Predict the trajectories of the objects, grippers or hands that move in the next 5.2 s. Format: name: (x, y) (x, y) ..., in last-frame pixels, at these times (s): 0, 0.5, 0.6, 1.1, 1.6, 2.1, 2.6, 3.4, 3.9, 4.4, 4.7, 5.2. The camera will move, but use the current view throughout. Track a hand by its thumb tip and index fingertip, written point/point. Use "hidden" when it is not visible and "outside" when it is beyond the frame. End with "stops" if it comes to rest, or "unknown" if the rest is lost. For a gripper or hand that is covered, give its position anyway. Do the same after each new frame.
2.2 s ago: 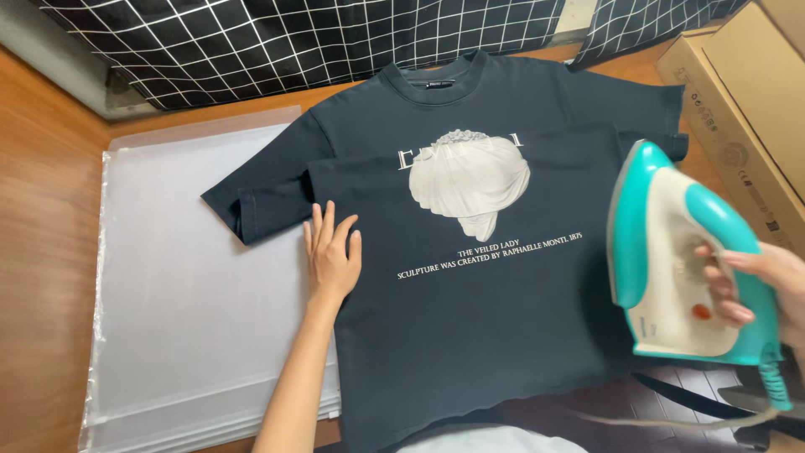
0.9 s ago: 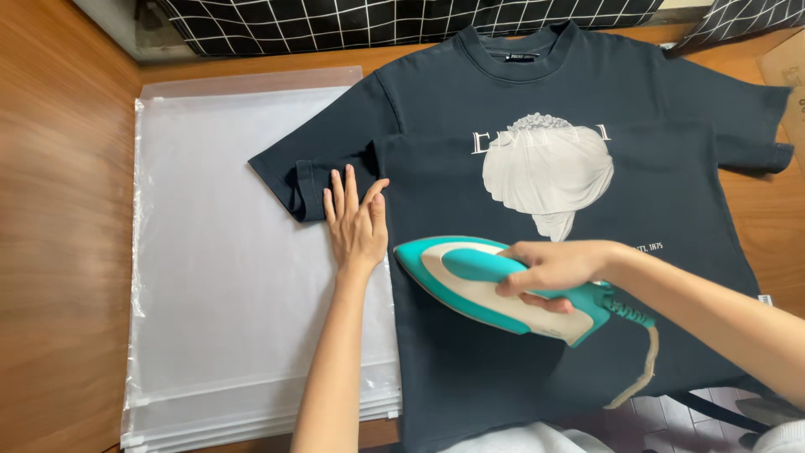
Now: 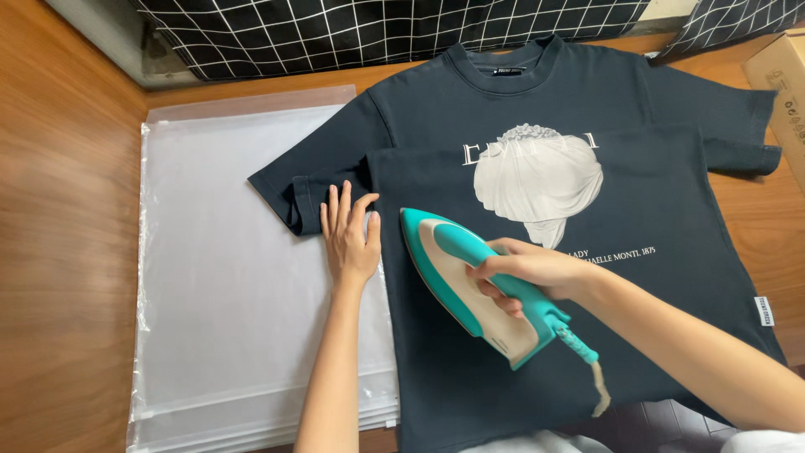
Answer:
teal and white steam iron: (481, 287) (507, 277) (536, 276) (575, 287) (522, 278) (690, 263) (673, 271) (707, 259) (575, 288) (466, 273) (471, 302) (578, 309)
right hand: (471, 277)/(466, 279) (496, 253)/(495, 265) (531, 250)/(526, 263) (577, 257)/(569, 270) (506, 250)/(505, 261) (707, 222)/(685, 232) (713, 224)/(705, 237) (748, 209)/(739, 221) (580, 254)/(569, 267) (454, 256)/(457, 264) (457, 289)/(461, 298) (577, 282)/(569, 291)

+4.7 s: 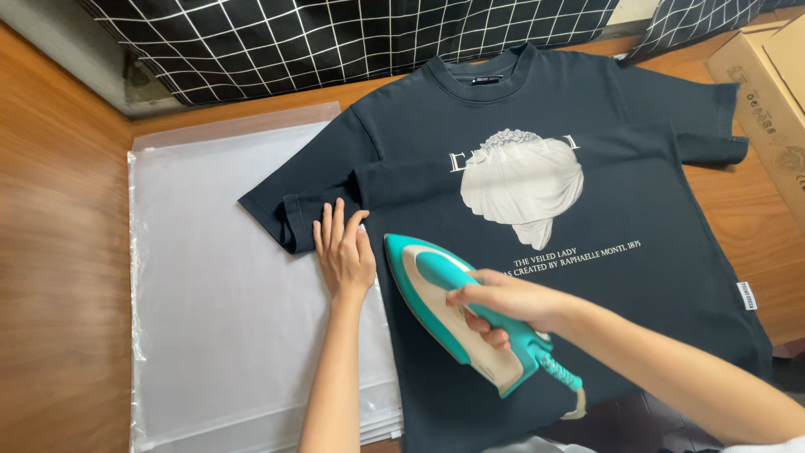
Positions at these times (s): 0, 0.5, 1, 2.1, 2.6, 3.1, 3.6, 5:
teal and white steam iron: (463, 311) (568, 310) (636, 299) (443, 329) (438, 301) (532, 309) (706, 273) (666, 270)
left hand: (360, 231)/(367, 214) (358, 233)/(367, 217) (354, 235)/(367, 214) (357, 233)/(364, 214) (359, 233)/(367, 214) (414, 248)/(420, 223) (444, 257)/(431, 225) (445, 247)/(431, 217)
right hand: (448, 299)/(453, 307) (564, 284)/(558, 293) (647, 266)/(636, 280) (421, 317)/(424, 325) (417, 284)/(420, 291) (525, 283)/(520, 293) (724, 229)/(715, 243) (701, 220)/(694, 235)

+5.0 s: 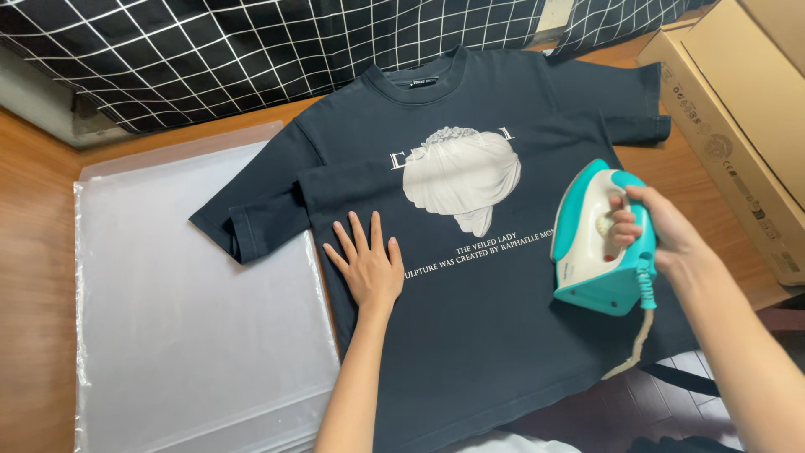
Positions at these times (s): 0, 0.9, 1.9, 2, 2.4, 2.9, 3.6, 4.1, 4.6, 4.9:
teal and white steam iron: (599, 239) (641, 300) (615, 217) (614, 215) (576, 244) (471, 324) (412, 327) (456, 387) (435, 375) (454, 401)
left hand: (390, 240)/(374, 213) (391, 241)/(371, 213) (391, 240)/(370, 212) (391, 240)/(370, 213) (391, 240)/(370, 213) (351, 243)/(345, 218) (309, 246)/(323, 237) (307, 251)/(321, 237) (316, 256)/(322, 239) (317, 256)/(322, 239)
right hand: (621, 187)/(617, 202) (648, 271)/(627, 283) (627, 166)/(618, 182) (631, 162)/(621, 179) (603, 186)/(599, 202) (458, 308)/(461, 319) (399, 329)/(405, 338) (463, 421)/(484, 410) (430, 397)/(451, 390) (478, 451)/(496, 433)

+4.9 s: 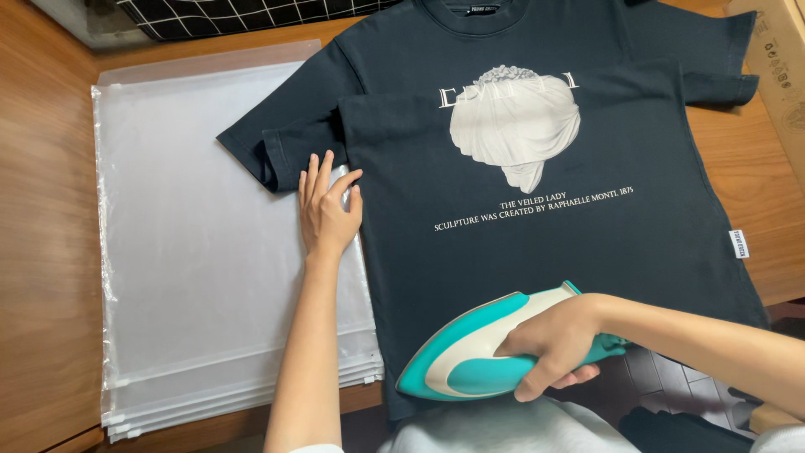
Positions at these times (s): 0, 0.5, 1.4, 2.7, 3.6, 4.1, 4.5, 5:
teal and white steam iron: (501, 347) (504, 286) (457, 272) (639, 308) (567, 297) (752, 284) (674, 303) (686, 236)
left hand: (353, 189)/(361, 172) (351, 190)/(359, 173) (357, 186)/(361, 163) (433, 234)/(417, 201) (428, 229)/(409, 201) stops
right hand: (525, 398)/(544, 383) (492, 269)/(495, 284) (440, 268)/(444, 277) (650, 292)/(627, 292) (553, 293)/(551, 296) (771, 254)/(754, 264) (682, 283)/(669, 293) (696, 197)/(679, 208)

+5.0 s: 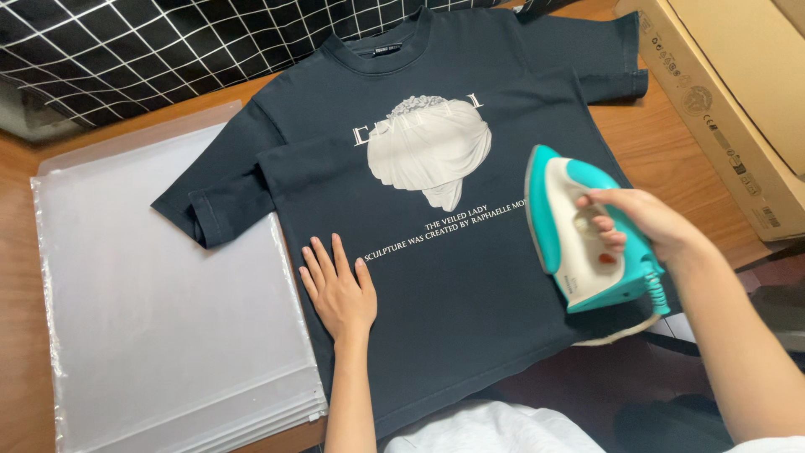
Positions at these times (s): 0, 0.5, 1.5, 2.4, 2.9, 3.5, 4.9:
teal and white steam iron: (589, 232) (595, 275) (530, 276) (583, 233) (512, 334) (450, 294) (413, 353)
left hand: (358, 262)/(333, 236) (357, 262)/(333, 235) (361, 261)/(337, 238) (355, 261)/(331, 236) (351, 259)/(329, 238) (244, 253)/(238, 231) (233, 263)/(227, 240)
right hand: (588, 194)/(578, 206) (593, 243)/(583, 261) (516, 258)/(513, 266) (587, 195)/(578, 211) (535, 362)/(528, 365) (443, 265)/(443, 270) (444, 391)/(448, 375)

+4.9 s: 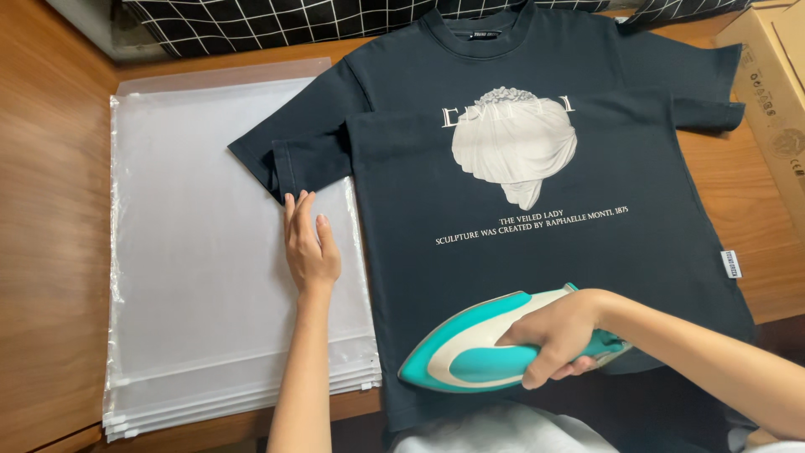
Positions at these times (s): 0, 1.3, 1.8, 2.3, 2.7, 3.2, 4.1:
teal and white steam iron: (506, 342) (757, 300) outside outside outside outside outside
dark printed T-shirt: (519, 196) (519, 196) (519, 196) (519, 196) (519, 196) (519, 196) (539, 217)
left hand: (317, 219)/(311, 196) (433, 261)/(413, 230) (431, 260)/(412, 229) (432, 260)/(415, 227) (431, 258)/(413, 225) (434, 223)/(421, 193) (446, 256)/(422, 227)
right hand: (533, 385)/(535, 370) (749, 277)/(764, 302) outside outside outside (676, 233)/(673, 223) (627, 216)/(635, 187)

